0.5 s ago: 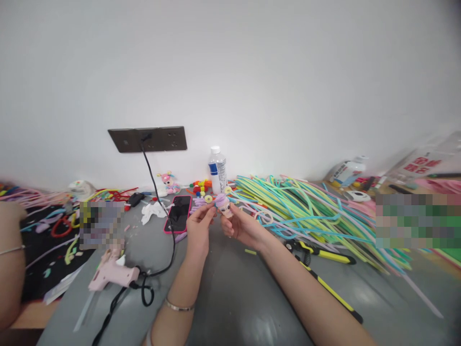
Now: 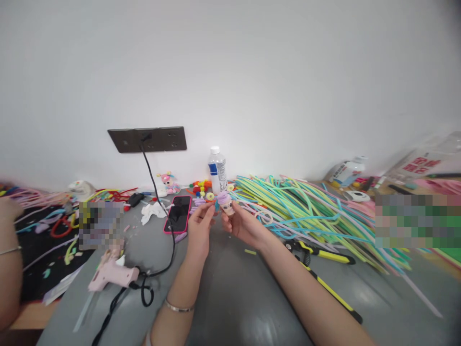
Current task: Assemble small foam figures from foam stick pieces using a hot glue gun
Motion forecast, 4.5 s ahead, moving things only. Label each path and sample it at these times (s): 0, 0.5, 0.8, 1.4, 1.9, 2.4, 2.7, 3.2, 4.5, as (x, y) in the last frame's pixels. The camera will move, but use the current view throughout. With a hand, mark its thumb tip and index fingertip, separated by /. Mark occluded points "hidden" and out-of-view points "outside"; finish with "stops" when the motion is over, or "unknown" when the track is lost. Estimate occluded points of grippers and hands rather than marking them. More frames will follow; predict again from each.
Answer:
left hand: (215, 206)/(213, 204) (213, 205)/(213, 204) (219, 206)/(215, 202) (224, 211)/(216, 199) (224, 212)/(214, 201) stops
right hand: (231, 200)/(222, 210) (231, 202)/(222, 209) (233, 203)/(225, 209) (226, 209)/(233, 202) (227, 208)/(230, 199) (233, 202)/(231, 198) (229, 206)/(232, 218) (228, 207)/(231, 218) (233, 201)/(234, 205)

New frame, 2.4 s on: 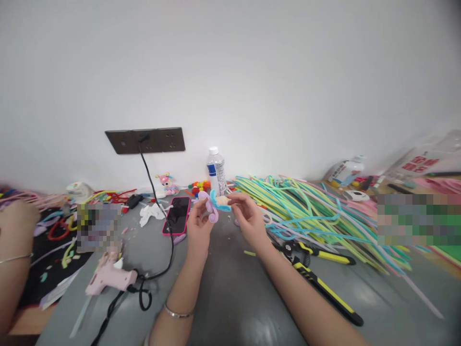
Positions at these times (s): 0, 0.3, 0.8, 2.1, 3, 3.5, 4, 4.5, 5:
small purple and blue doll figure: (215, 204) (216, 204) (218, 206) (226, 205) (225, 249) stops
black and yellow pliers: (299, 255) (299, 255) (299, 255) (299, 255) (299, 255) (301, 259) (283, 261) (259, 264) (257, 266)
left hand: (219, 213)/(208, 201) (219, 214)/(207, 201) (220, 216)/(210, 204) (219, 215)/(217, 200) (214, 239)/(217, 234) (220, 248)/(221, 242) (220, 249)/(221, 244) (210, 240)/(213, 236) (209, 240)/(214, 237)
right hand: (232, 204)/(230, 199) (228, 208)/(231, 219) (227, 208)/(230, 220) (232, 202)/(233, 206) (242, 248)/(231, 242) (307, 279)/(316, 283) unknown

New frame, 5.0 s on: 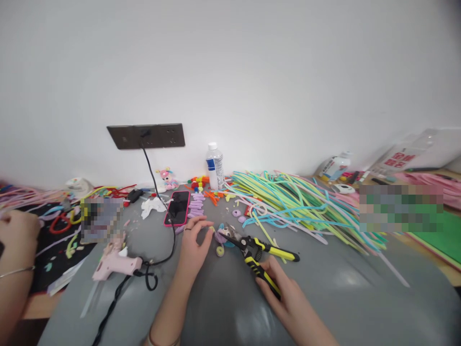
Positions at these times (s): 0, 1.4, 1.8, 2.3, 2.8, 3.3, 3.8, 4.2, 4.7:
pink hot glue gun: (113, 261) (113, 261) (113, 261) (113, 261) (113, 261) (113, 261) (113, 261) (112, 262) (113, 226)
folded purple stick piece: (179, 229) (179, 229) (179, 229) (179, 229) (179, 229) (180, 231) (155, 270) (125, 294) (129, 308)
left hand: (209, 229)/(213, 226) (205, 234)/(200, 220) (218, 267)/(214, 234) unknown
right hand: (257, 278)/(258, 278) (265, 270)/(265, 248) (213, 273)/(209, 233) (275, 241)/(277, 212) (223, 229)/(213, 224) (187, 233)/(183, 232) (164, 235)/(165, 246) (119, 277)/(127, 250) (116, 237)/(122, 229)

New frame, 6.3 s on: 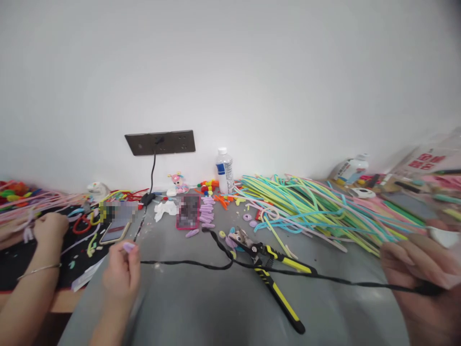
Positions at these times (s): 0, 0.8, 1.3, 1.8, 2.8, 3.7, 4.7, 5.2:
pink hot glue gun: hidden hidden (287, 239) (268, 246) (285, 263) (282, 265) (287, 267) (251, 234)
folded purple stick piece: (130, 247) (127, 250) (183, 241) (236, 270) (221, 253) (219, 256) (218, 259) (191, 267)
left hand: (135, 247)/(133, 248) (134, 252)/(133, 256) (188, 242)/(183, 227) (243, 273)/(244, 266) (215, 256)/(215, 257) (214, 261)/(213, 262) (211, 263)/(210, 265) (184, 272)/(181, 271)

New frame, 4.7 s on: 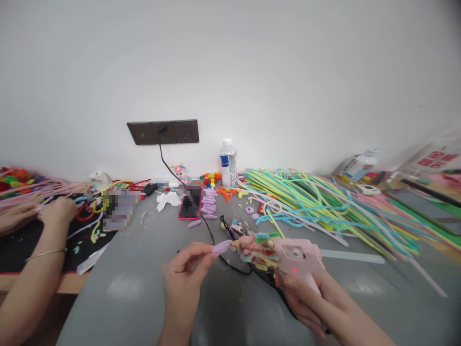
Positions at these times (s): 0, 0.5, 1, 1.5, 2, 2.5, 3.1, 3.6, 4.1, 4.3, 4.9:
pink hot glue gun: (292, 258) (256, 224) (144, 243) (149, 246) stops
folded purple stick piece: (222, 248) (195, 254) (187, 303) (166, 256) (197, 233) (221, 232) (229, 237) (228, 237) (227, 237) (230, 233) (233, 237)
folded purple stick piece: (210, 217) (210, 217) (210, 217) (209, 214) (208, 211) (235, 218) (239, 229) (250, 227) (251, 229) (254, 225) (240, 233)
left hand: (214, 252)/(213, 254) (188, 259)/(185, 258) (171, 309)/(167, 314) (159, 263)/(157, 263) (195, 237)/(190, 236) (219, 233)/(215, 232) (228, 238)/(223, 237) (224, 238)/(220, 237) (223, 237)/(220, 236) (226, 234)/(222, 234) (230, 237)/(228, 237)
right hand: (280, 271)/(302, 313) (256, 224)/(251, 249) (151, 259)/(153, 243) (205, 213)/(203, 216) (212, 213)/(210, 214) (234, 219)/(232, 219) (238, 227)/(235, 229) (250, 225)/(256, 227) (257, 224)/(258, 228) (257, 221)/(259, 224) (243, 231)/(246, 234)

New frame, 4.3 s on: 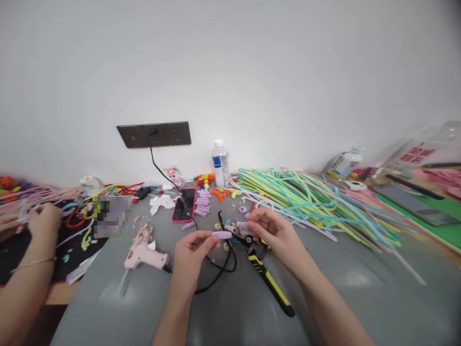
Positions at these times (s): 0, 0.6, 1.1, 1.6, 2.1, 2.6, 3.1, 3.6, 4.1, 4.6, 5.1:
folded purple stick piece: (222, 235) (224, 238) (223, 240) (226, 242) (226, 254) (228, 256) (230, 259) (231, 262) (222, 267) (202, 272) (85, 300)
folded purple stick piece: (243, 225) (230, 234) (225, 238) (227, 240) (225, 249) (227, 251) (229, 255) (227, 258) (216, 265) (183, 271) (49, 303)
left hand: (217, 236)/(214, 235) (222, 238)/(220, 238) (224, 239)/(221, 239) (220, 241)/(219, 241) (216, 250)/(217, 252) (232, 268)/(226, 247) (227, 261)/(231, 254) (231, 265)/(225, 254) (223, 269)/(219, 263) (203, 272)/(200, 264) (79, 300)/(79, 296)
right hand: (246, 221)/(249, 224) (233, 232)/(237, 235) (228, 236)/(231, 239) (230, 243)/(231, 226) (230, 254)/(229, 246) (229, 254)/(230, 248) (232, 263)/(235, 253) (232, 262)/(237, 258) (222, 268)/(226, 265) (203, 277)/(208, 267) (145, 274)/(152, 247)

